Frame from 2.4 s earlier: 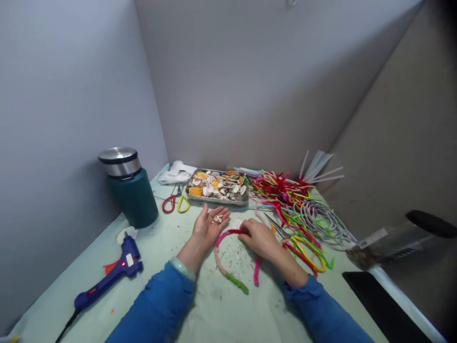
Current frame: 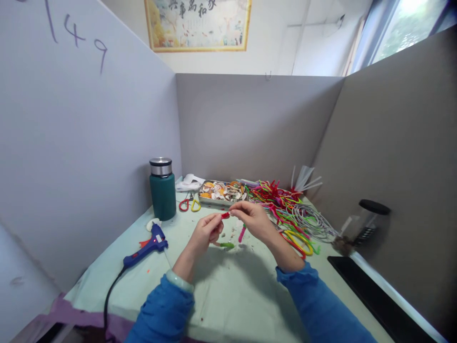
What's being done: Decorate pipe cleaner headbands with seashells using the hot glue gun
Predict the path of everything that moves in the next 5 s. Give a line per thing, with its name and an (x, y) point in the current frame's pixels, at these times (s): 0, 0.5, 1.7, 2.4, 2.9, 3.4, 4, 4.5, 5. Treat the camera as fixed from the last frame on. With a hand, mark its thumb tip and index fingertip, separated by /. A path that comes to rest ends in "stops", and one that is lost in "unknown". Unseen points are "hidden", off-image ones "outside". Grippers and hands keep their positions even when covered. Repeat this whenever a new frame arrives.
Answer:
multicolored pipe cleaner headband: (227, 227) (225, 221) (220, 217) (220, 220) (221, 212) (229, 212) (228, 213) (229, 212) (222, 217)
left hand: (223, 216)/(222, 228) (225, 219)/(228, 214) (222, 216)/(220, 216) (223, 221)/(222, 220) (226, 221)/(226, 217) (228, 222)/(227, 220) (228, 223)/(227, 220) (226, 221)/(225, 219) (223, 219)/(222, 218)
right hand: (233, 211)/(229, 213) (230, 211)/(225, 213) (226, 221)/(224, 219) (226, 224)/(221, 220) (233, 221)/(233, 217) (238, 217)/(237, 226) (236, 218)/(234, 224) (234, 218)/(234, 224) (232, 218)/(227, 227)

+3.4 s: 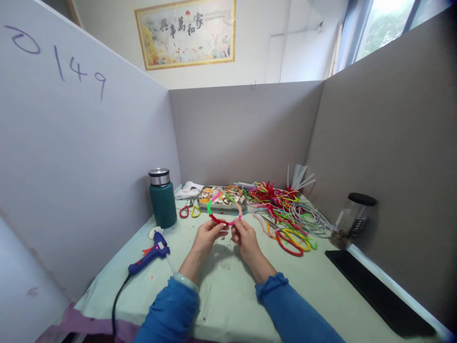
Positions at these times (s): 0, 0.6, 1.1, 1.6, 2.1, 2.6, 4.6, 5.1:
multicolored pipe cleaner headband: (225, 214) (225, 215) (225, 215) (220, 220) (216, 220) (214, 220) (187, 181) (210, 217)
blue hot glue gun: (155, 252) (155, 252) (155, 252) (155, 252) (155, 252) (155, 252) hidden (257, 261)
left hand: (225, 225)/(225, 222) (225, 226)/(225, 223) (224, 224)/(223, 222) (221, 222)/(220, 222) (220, 222)/(219, 222) (221, 223)/(219, 223) (192, 186)/(194, 183) (214, 218)/(213, 217)
right hand: (235, 219)/(235, 228) (233, 220)/(232, 226) (231, 220)/(231, 226) (229, 220)/(226, 229) (223, 224)/(221, 224) (222, 224)/(220, 224) unknown

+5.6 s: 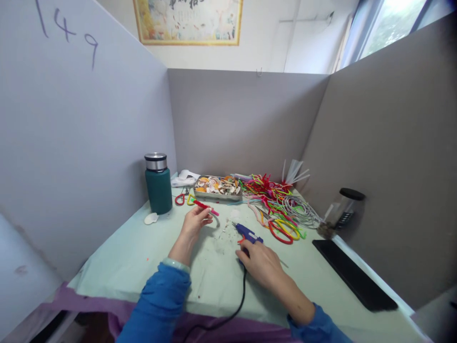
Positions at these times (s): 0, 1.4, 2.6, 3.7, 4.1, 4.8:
blue hot glue gun: (247, 237) (232, 217) (230, 223) stops
right hand: (241, 251)/(243, 250) (226, 223)/(229, 223) (222, 229)/(223, 230) (224, 228)/(224, 235) stops

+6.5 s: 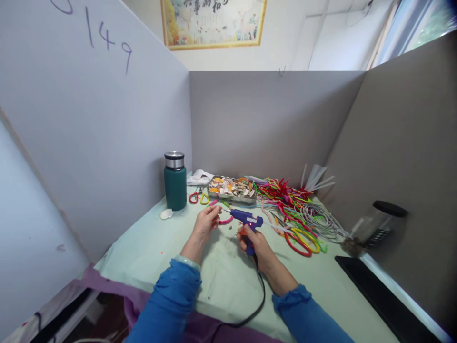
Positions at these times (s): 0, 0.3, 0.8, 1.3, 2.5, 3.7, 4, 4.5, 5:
multicolored pipe cleaner headband: (221, 213) (221, 213) (221, 213) (221, 213) (221, 213) (223, 210) (227, 208) (227, 208) (236, 208)
left hand: (222, 207)/(222, 210) (220, 206)/(218, 211) (198, 204)/(194, 204) (224, 211)/(225, 207) (226, 213)/(225, 208) (220, 218)/(224, 219) (222, 212)/(224, 211) (224, 212)/(226, 211) (231, 211)/(234, 209)
right hand: (245, 224)/(239, 234) (245, 225)/(239, 235) (246, 224)/(240, 233) (243, 225)/(240, 233) (240, 226)/(237, 230) (239, 229)/(238, 236) (242, 227)/(243, 237) (239, 232)/(239, 234) (247, 233)/(247, 234)

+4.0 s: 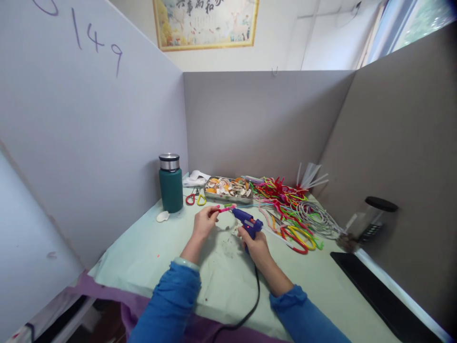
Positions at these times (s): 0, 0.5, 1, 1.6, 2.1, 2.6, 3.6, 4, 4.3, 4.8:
multicolored pipe cleaner headband: (224, 209) (224, 209) (232, 208) (232, 209) (232, 203) stops
left hand: (219, 212)/(221, 211) (220, 212)/(223, 211) (227, 211)/(231, 209) stops

